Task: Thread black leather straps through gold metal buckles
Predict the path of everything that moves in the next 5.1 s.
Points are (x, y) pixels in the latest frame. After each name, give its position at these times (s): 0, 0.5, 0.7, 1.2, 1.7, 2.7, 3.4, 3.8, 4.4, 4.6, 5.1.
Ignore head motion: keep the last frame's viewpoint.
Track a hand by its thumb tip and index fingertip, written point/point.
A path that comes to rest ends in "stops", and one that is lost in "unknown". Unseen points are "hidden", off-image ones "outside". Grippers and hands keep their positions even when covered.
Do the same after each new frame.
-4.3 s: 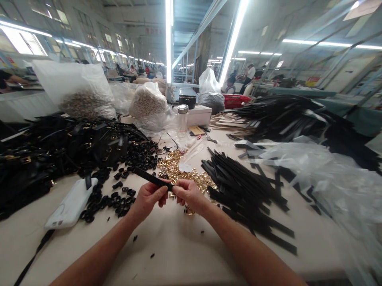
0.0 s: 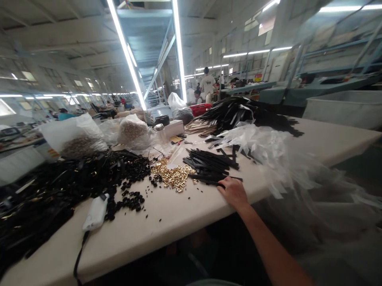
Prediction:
black leather strap: (215, 184) (208, 186) (194, 206) (165, 249) (161, 237) (168, 251) (170, 253) (173, 253) (170, 248) (170, 250) (171, 259)
right hand: (219, 186)/(218, 185) (214, 189)/(213, 189) (202, 209)/(200, 205) (180, 254)/(176, 243) (184, 232)/(185, 242) (179, 263)/(183, 267) (178, 259)/(177, 259) (179, 259)/(178, 263) (179, 257)/(178, 252) (180, 259)/(177, 251) (176, 268)/(175, 258)

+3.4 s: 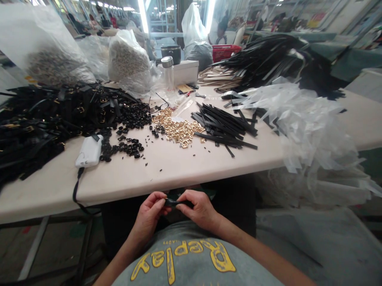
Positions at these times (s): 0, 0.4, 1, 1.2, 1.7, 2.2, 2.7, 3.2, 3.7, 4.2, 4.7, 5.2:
black leather strap: (173, 203) (177, 203) (174, 198) (174, 200) (176, 205) (174, 210) (173, 198) (176, 206) (176, 198) (176, 202) (180, 192) (190, 188)
left hand: (165, 200)/(165, 197) (172, 205)/(176, 205) (163, 196)/(167, 203) (162, 197)/(167, 204) (169, 204)/(170, 212) (169, 212)/(170, 209) (161, 205)/(163, 196) (162, 202)/(164, 193) (167, 196)/(168, 201) (173, 203)/(174, 203) (177, 192)/(176, 180) (136, 147)/(138, 141)
right hand: (179, 205)/(178, 205) (180, 206)/(178, 208) (180, 204)/(179, 200) (181, 206)/(179, 199) (177, 213)/(176, 204) (177, 213)/(177, 210) (187, 203)/(180, 195) (185, 213)/(180, 200) (187, 201)/(183, 202) (180, 205)/(177, 205) (184, 195)/(181, 193) (193, 190)/(190, 191)

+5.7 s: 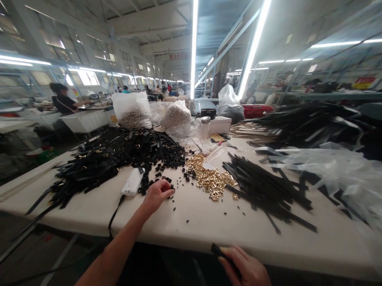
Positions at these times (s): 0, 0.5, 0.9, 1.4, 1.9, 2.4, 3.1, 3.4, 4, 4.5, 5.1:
black leather strap: (222, 256) (203, 240) (201, 250) (209, 247) (233, 231) (240, 223) (240, 224) (240, 222) (239, 221) (239, 222) (218, 228)
gold metal buckle: hidden hidden hidden hidden hidden hidden (209, 200) (205, 214) stops
small black keeper loop: (171, 188) (192, 234) (197, 245) hidden hidden hidden hidden hidden hidden hidden hidden
left hand: (174, 191)/(171, 192) (190, 236)/(187, 242) (196, 248)/(193, 239) (209, 255)/(203, 249) (210, 220)/(207, 218) (218, 197)/(218, 198) (206, 198)/(205, 201) (208, 199)/(207, 198) (204, 215)/(207, 210) (204, 215)/(206, 210) (202, 212)/(198, 208)
right hand: (223, 254)/(219, 251) (204, 240)/(202, 241) (203, 252)/(203, 253) (203, 253)/(202, 236) (234, 234)/(232, 237) (239, 224)/(238, 228) (239, 225)/(237, 229) (239, 224)/(237, 228) (237, 224)/(236, 228) (237, 224)/(236, 228) (218, 231)/(214, 229)

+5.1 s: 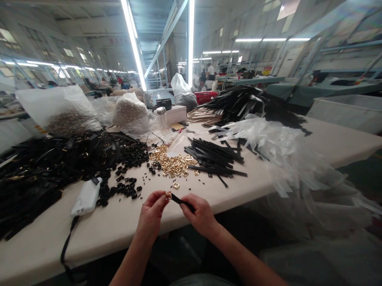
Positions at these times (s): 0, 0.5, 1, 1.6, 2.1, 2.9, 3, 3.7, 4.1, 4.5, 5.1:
black leather strap: (182, 203) (181, 205) (181, 209) (182, 212) (177, 210) (178, 209) (178, 210) (180, 212) (182, 215) (177, 215) (171, 193)
gold metal buckle: (169, 195) (172, 201) (175, 207) (179, 209) (167, 204) (178, 208) (178, 209) (183, 209) (177, 215) (172, 218) (169, 202)
left hand: (165, 196)/(163, 194) (168, 198)/(167, 197) (174, 204)/(173, 200) (176, 207)/(174, 206) (167, 203)/(163, 203) (176, 209)/(175, 206) (176, 210)/(175, 207) (164, 208)/(174, 212) (178, 218)/(176, 215) (171, 212)/(168, 215) (169, 199)/(168, 201)
right hand: (183, 204)/(179, 205) (180, 207)/(177, 209) (178, 212)/(176, 214) (177, 214)/(185, 224) (182, 213)/(184, 219) (180, 215)/(179, 218) (179, 215)/(180, 219) (181, 213)/(184, 220) (179, 219)/(182, 224) (179, 210)/(189, 220) (180, 190)/(180, 190)

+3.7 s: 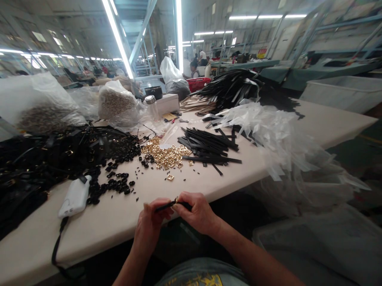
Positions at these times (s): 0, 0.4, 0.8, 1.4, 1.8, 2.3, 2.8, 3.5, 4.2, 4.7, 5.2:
black leather strap: (173, 204) (176, 207) (171, 208) (164, 186) (172, 179) (173, 166) (174, 157) (165, 163) (160, 168) (160, 174) (162, 173)
gold metal buckle: (176, 201) (170, 208) (165, 211) (162, 195) (169, 192) (169, 183) hidden hidden hidden hidden hidden
small black keeper loop: hidden hidden hidden (167, 177) (173, 174) (173, 165) hidden hidden hidden hidden hidden
small black keeper loop: hidden hidden hidden hidden hidden hidden (132, 182) (165, 177) (166, 180) (167, 186) (168, 184)
left hand: (156, 203)/(167, 205) (171, 211)/(169, 207) (164, 206)/(162, 208) (162, 193)/(161, 194) (169, 192)/(168, 193) (169, 185)/(168, 187) (132, 183)/(132, 183) (163, 178)/(162, 181) (165, 183)/(164, 179) (165, 191)/(165, 186) (165, 182)/(164, 180)
right hand: (175, 206)/(179, 212) (172, 211)/(177, 216) (172, 202)/(183, 212) (172, 182)/(173, 182) (166, 193)/(165, 189) (167, 181)/(162, 180) (177, 170)/(176, 177) (171, 176)/(174, 185) (169, 181)/(171, 188) unknown

